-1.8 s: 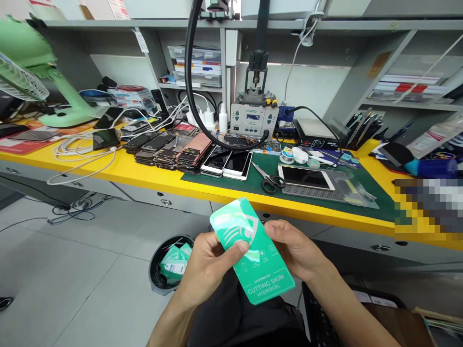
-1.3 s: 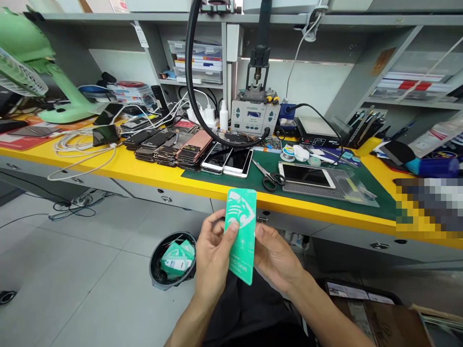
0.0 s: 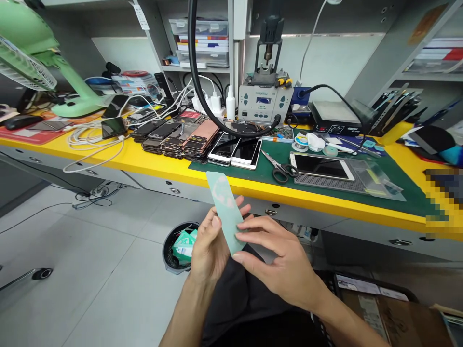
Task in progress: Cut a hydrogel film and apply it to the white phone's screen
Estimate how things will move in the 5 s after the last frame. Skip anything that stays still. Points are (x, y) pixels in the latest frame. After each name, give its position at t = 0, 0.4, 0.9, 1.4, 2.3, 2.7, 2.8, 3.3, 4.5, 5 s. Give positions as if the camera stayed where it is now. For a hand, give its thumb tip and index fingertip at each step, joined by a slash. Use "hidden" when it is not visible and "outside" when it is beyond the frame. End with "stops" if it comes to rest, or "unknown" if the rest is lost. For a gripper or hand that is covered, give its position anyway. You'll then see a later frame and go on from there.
green hydrogel film sheet: (226, 212) (224, 210) (230, 208) (250, 223) (252, 223) (252, 223) (252, 223) (251, 222) (218, 204) (206, 202)
left hand: (218, 213)/(232, 205) (222, 216)/(229, 208) (233, 219)/(231, 215) (257, 240)/(250, 209) (261, 238)/(250, 208) (262, 236)/(251, 208) (262, 237)/(252, 208) (261, 235)/(250, 206) (225, 216)/(222, 227) (216, 216)/(216, 227)
right hand: (235, 261)/(233, 241) (236, 255)/(232, 242) (242, 252)/(241, 242) (261, 221)/(257, 215) (269, 216)/(257, 222) (266, 217)/(258, 227) (266, 217)/(256, 227) (267, 218)/(255, 226) (266, 202)/(259, 220) (255, 235)/(249, 231)

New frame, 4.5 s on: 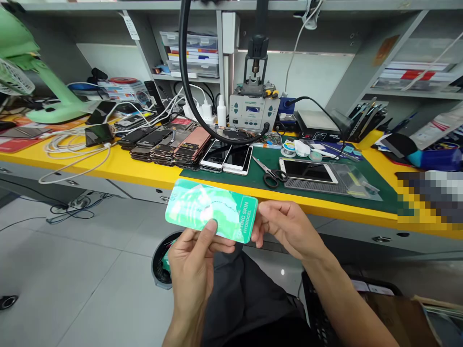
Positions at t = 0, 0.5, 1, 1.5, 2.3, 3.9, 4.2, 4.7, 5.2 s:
green hydrogel film sheet: (211, 211) (199, 210) (197, 215) (214, 201) (198, 167) (310, 168) (308, 177) (306, 172) (307, 171)
left hand: (218, 223)/(215, 235) (209, 223)/(209, 235) (213, 229)/(215, 235) (202, 199)/(212, 202) (179, 156)/(196, 158) (286, 174)/(286, 160) (277, 175)/(283, 157) (275, 175)/(286, 167) unknown
right hand: (258, 207)/(252, 226) (248, 241)/(242, 237) (244, 231)/(246, 234) (220, 230)/(222, 239) (211, 194)/(206, 210) (322, 165)/(334, 169) (324, 168)/(334, 174) (320, 170)/(330, 176) (326, 162)/(330, 166)

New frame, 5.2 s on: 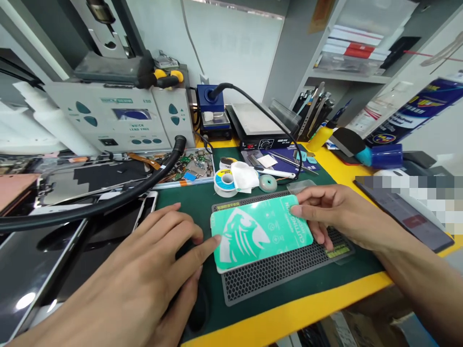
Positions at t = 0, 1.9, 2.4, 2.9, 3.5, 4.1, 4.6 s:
green hydrogel film sheet: (262, 232) (257, 230) (258, 228) (280, 176) hidden hidden hidden
black-handled scissors: (187, 294) (187, 294) (187, 294) (187, 294) (169, 305) hidden hidden
right hand: (289, 216)/(293, 211) (305, 215)/(292, 213) (311, 207)/(291, 203) (362, 194)/(335, 190) (168, 341)/(193, 336) unknown

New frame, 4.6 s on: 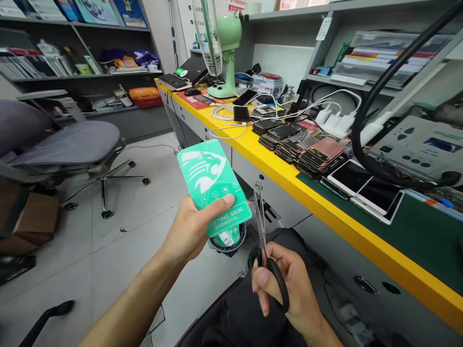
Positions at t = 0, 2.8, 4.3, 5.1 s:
green hydrogel film sheet: (213, 187) hidden (251, 202) (249, 206)
black-handled scissors: (264, 251) (276, 255) (262, 192) (260, 191)
right hand: (251, 276)/(261, 277) (265, 257)/(265, 260) (257, 203)/(266, 197) (255, 206)/(265, 200)

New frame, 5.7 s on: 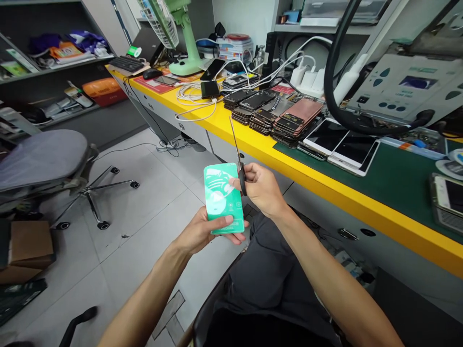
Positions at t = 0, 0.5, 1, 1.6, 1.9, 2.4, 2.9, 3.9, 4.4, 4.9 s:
green hydrogel film sheet: (224, 199) (189, 190) (177, 190) (170, 190) (173, 190) (171, 192) (171, 193) (188, 192) (195, 194) (186, 185)
black-handled scissors: (239, 164) (260, 199) (246, 240) (240, 238) (241, 237) (242, 240) (241, 242) (267, 199) (258, 190) (263, 197)
left hand: (234, 219)/(240, 219) (218, 209)/(227, 224) (205, 208)/(215, 211) (205, 204)/(214, 212) (207, 203)/(216, 211) (208, 204)/(220, 217) (208, 206)/(217, 216) (206, 201)/(219, 190) (181, 227)/(212, 190) (197, 203)/(194, 196)
right hand: (226, 182)/(236, 174) (248, 216)/(248, 218) (238, 283)/(244, 270) (229, 276)/(239, 269) (230, 278)/(242, 270) (231, 281)/(243, 271) (228, 286)/(242, 274) (240, 217)/(238, 222) (235, 202)/(241, 224) (241, 209)/(238, 222)

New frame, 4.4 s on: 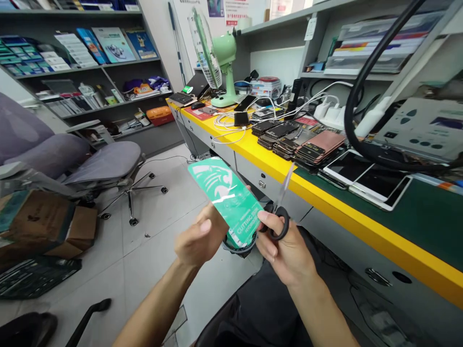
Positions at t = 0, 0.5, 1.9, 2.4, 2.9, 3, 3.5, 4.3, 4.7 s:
green hydrogel film sheet: (227, 200) (222, 193) (204, 199) (190, 207) (219, 251) (222, 251) (234, 245) (245, 270) (245, 269)
black-handled scissors: (277, 205) (281, 213) (252, 204) (246, 205) (241, 205) (244, 211) (262, 218) (273, 263) (272, 266)
left hand: (221, 219)/(241, 199) (229, 207)/(226, 202) (217, 199)/(212, 203) (205, 208)/(205, 211) (213, 225)/(212, 219) (217, 229)/(217, 221) (213, 210)/(221, 204) (260, 235)/(268, 238) (261, 236)/(266, 245)
right hand: (258, 212)/(260, 232) (262, 219)/(257, 232) (239, 211)/(239, 215) unknown

